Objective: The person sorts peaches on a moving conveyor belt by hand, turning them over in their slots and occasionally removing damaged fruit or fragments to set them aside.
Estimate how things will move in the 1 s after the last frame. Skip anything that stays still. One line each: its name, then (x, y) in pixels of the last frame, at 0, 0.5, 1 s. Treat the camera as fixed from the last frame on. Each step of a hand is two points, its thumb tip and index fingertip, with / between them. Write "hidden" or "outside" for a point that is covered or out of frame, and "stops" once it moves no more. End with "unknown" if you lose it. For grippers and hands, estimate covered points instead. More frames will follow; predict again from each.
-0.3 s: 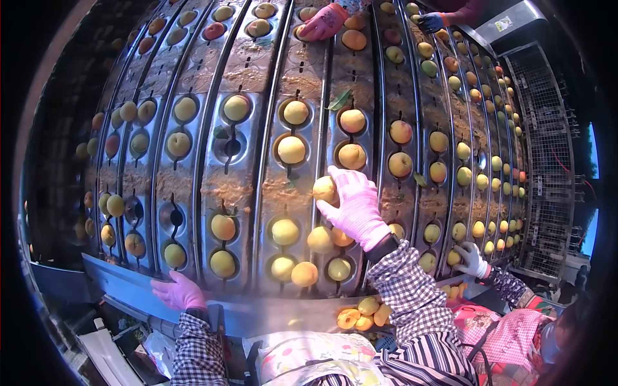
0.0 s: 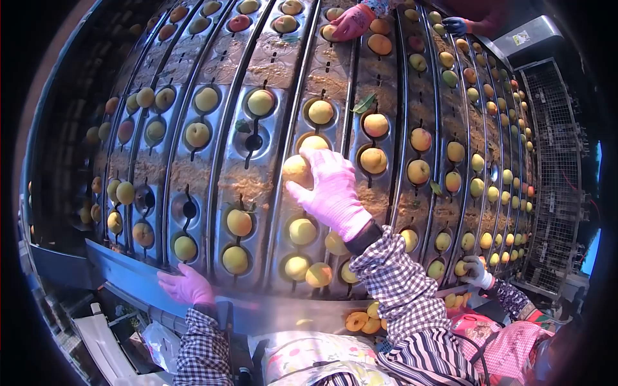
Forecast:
yellow peach: (296, 170) (250, 141) (255, 141)
left hand: (179, 265)/(157, 274) (176, 264)/(154, 273) (153, 256)/(134, 263)
right hand: (292, 185)/(304, 152) (245, 150)/(259, 121) (364, 168)/(379, 150)

